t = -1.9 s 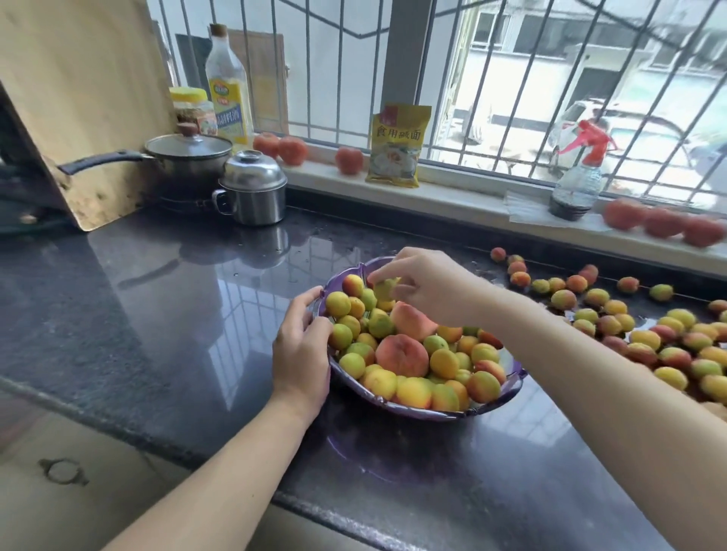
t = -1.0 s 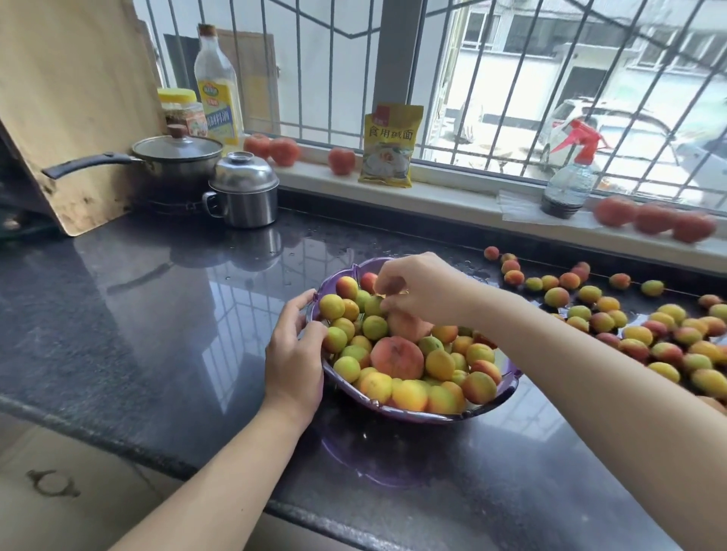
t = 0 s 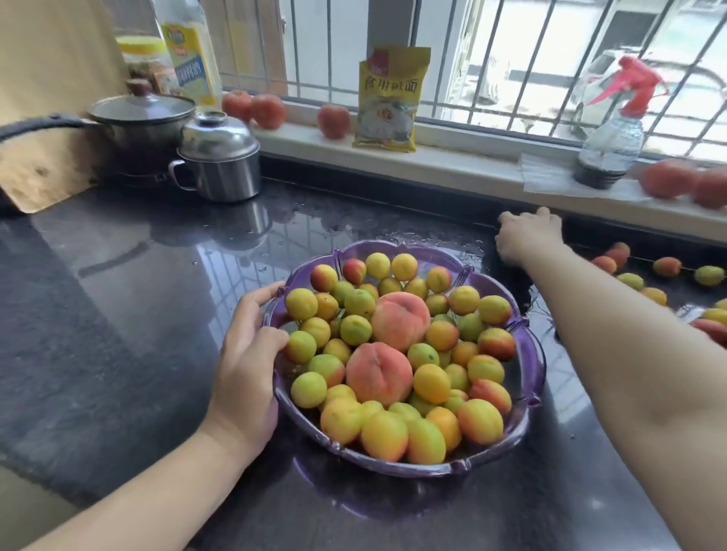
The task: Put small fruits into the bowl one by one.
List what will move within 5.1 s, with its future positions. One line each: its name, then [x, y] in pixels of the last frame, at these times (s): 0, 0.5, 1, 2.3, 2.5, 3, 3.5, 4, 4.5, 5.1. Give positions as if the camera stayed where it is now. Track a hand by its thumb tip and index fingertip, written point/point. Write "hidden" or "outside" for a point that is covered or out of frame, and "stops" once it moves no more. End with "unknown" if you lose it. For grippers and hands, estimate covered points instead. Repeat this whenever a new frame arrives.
small red-orange plum: hidden hidden [441, 291] [442, 310] stops
small orange-yellow plum: [535, 266] [535, 266] [535, 266] [535, 266] [535, 266] [528, 258] [453, 236] [378, 279] [376, 285] [377, 286]
right hand: [506, 239]/[509, 227] [485, 213]/[476, 194] [444, 297]/[419, 277] [547, 266]/[552, 251] [546, 264]/[548, 255] [529, 258]/[538, 244] [450, 258]/[444, 218] [387, 278]/[371, 267] [394, 276]/[373, 272] [522, 264]/[517, 237]

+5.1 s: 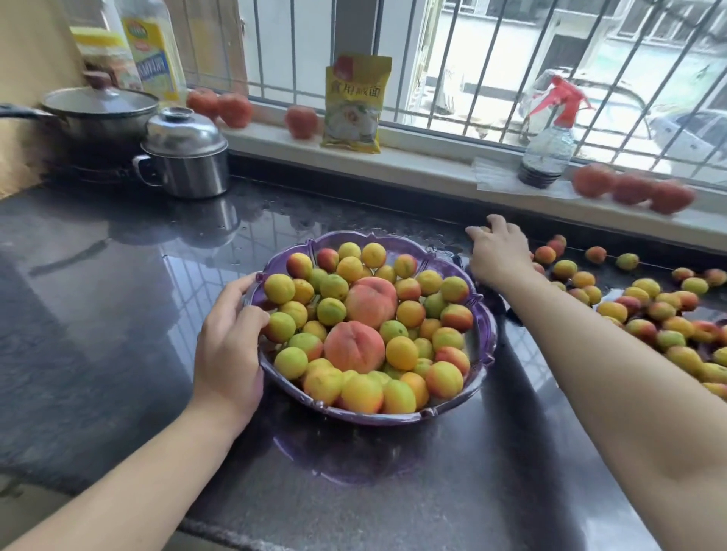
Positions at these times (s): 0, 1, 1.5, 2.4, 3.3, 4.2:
small golden plum: hidden [441, 240] [307, 311] [312, 318] stops
small blushed green plum: [483, 232] [483, 232] [483, 232] [483, 232] [475, 217] [306, 287]
right hand: [477, 254]/[472, 230] [429, 256]/[422, 226] [299, 312]/[291, 291] [504, 234]/[487, 229] [475, 217]/[469, 209] [315, 287]/[301, 275]

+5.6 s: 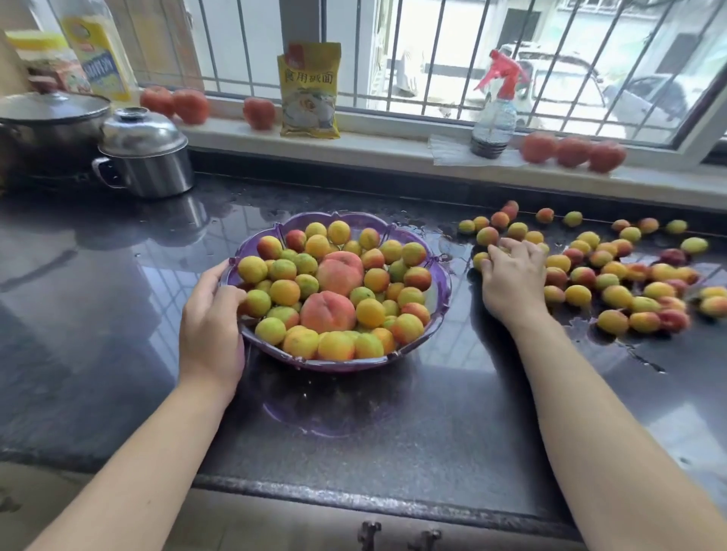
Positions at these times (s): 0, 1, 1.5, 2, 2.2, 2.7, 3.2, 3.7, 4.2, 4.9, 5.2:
small dark red and yellow plum: [482, 261] [482, 261] [482, 261] [482, 261] [482, 261] [499, 260] [486, 237] [394, 258] [363, 307] [376, 309] [376, 309]
left hand: [241, 293]/[251, 264] [241, 293]/[254, 265] [240, 292]/[251, 264] [241, 292]/[253, 266] [240, 292]/[251, 264] [241, 291]/[252, 263] [240, 294]/[249, 263] [237, 287]/[219, 240] [241, 296]/[218, 256] [220, 275]/[216, 253] [234, 291]/[233, 256]
right hand: [488, 256]/[490, 253] [387, 287]/[371, 253] [385, 293]/[380, 283] [515, 251]/[501, 243] [533, 266]/[523, 244] [499, 263]/[504, 258] [485, 243]/[485, 221] [396, 259]/[395, 236] [350, 306]/[360, 301] [524, 276]/[514, 269] [545, 297]/[555, 287]

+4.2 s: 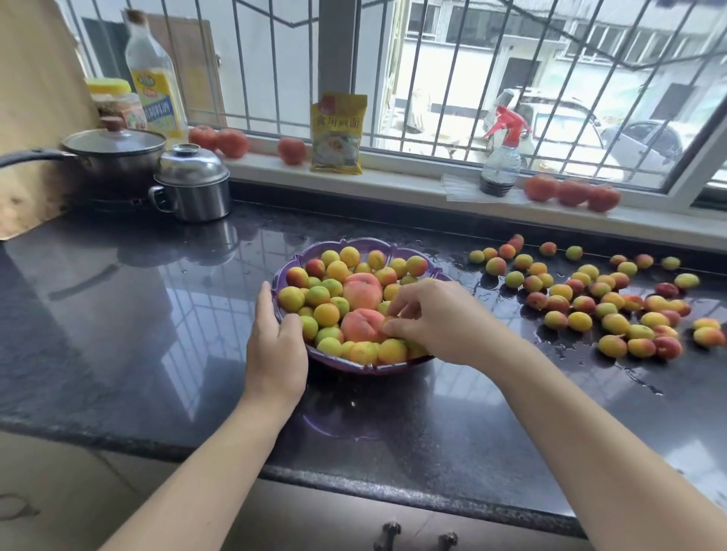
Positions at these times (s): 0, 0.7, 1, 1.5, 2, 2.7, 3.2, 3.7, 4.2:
small red and yellow plum: [556, 320] [548, 317] [545, 315] [541, 313] [504, 282] [398, 271] stops
small pink and green plum: [495, 266] [495, 266] [495, 266] [495, 266] [495, 266] [495, 266] [495, 266] [482, 254] [467, 240]
left hand: [286, 309]/[266, 274] [272, 290]/[264, 271] [281, 304]/[279, 275] [280, 305]/[279, 277] [280, 302]/[283, 275] [279, 300]/[277, 273] [275, 296]/[280, 275] stops
right hand: [381, 321]/[389, 317] [530, 301]/[521, 295] [550, 321]/[559, 313] [531, 310]/[541, 304] [493, 286]/[496, 266] [394, 265]/[397, 260] [501, 287]/[496, 281] [495, 268]/[505, 263] [463, 240]/[459, 225]

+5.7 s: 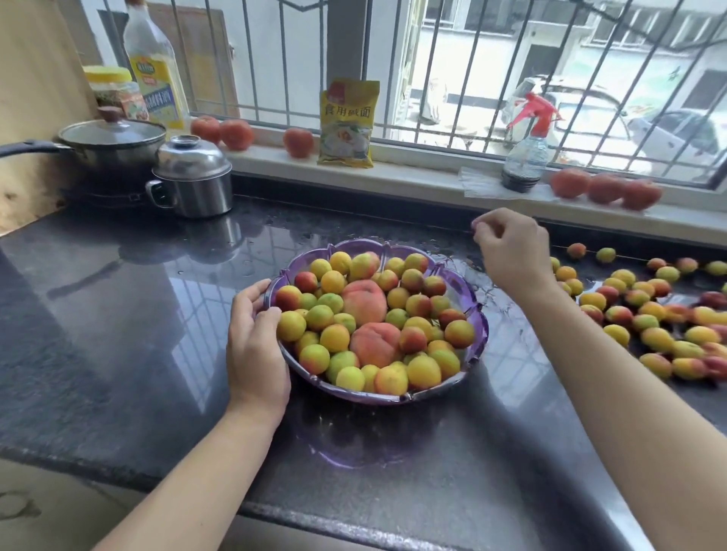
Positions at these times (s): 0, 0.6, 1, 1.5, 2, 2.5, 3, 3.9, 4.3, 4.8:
small green plum: hidden hidden [494, 256] [471, 272] [442, 312] [451, 308] stops
small yellow-green plum: [542, 288] [542, 288] [542, 288] [542, 288] [542, 288] [535, 286] [530, 284] [359, 309] stops
right hand: [484, 222]/[474, 225] [501, 266]/[493, 256] [495, 254]/[499, 241] [460, 276]/[455, 256] [428, 307]/[435, 304] [537, 303]/[531, 286] [539, 293]/[537, 281] [346, 311]/[349, 296] [362, 292]/[364, 274] [495, 272]/[494, 238]

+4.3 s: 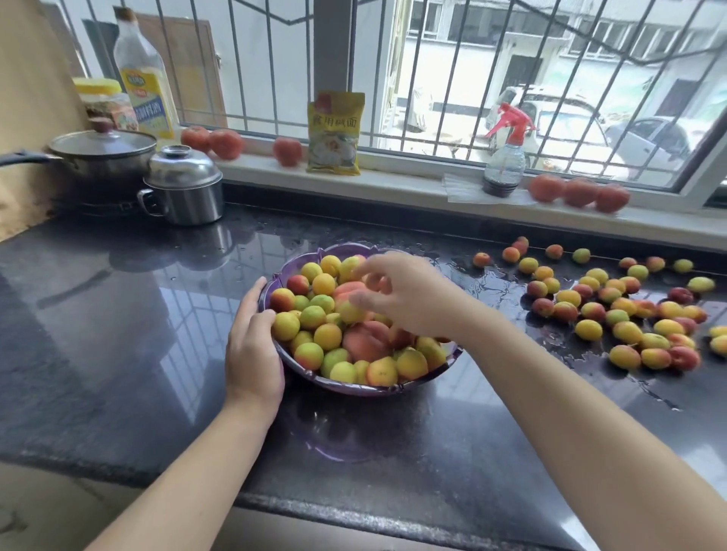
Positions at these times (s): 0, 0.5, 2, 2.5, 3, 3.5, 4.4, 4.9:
small orange plum: [482, 260] hidden [384, 303] [411, 294] stops
small red-orange plum: [511, 255] [511, 255] [511, 255] [511, 255] hidden hidden [404, 268] [395, 277]
left hand: [265, 310]/[265, 275] [266, 313]/[269, 277] [267, 313]/[272, 278] [269, 312]/[271, 276] [296, 291]/[287, 262] [300, 292]/[291, 264] stops
right hand: [351, 292]/[352, 276] [478, 273]/[476, 241] [383, 306]/[371, 294] [397, 277]/[392, 267] [512, 269]/[510, 253] [518, 261]/[517, 247] [405, 269]/[384, 260] [414, 270]/[382, 269]

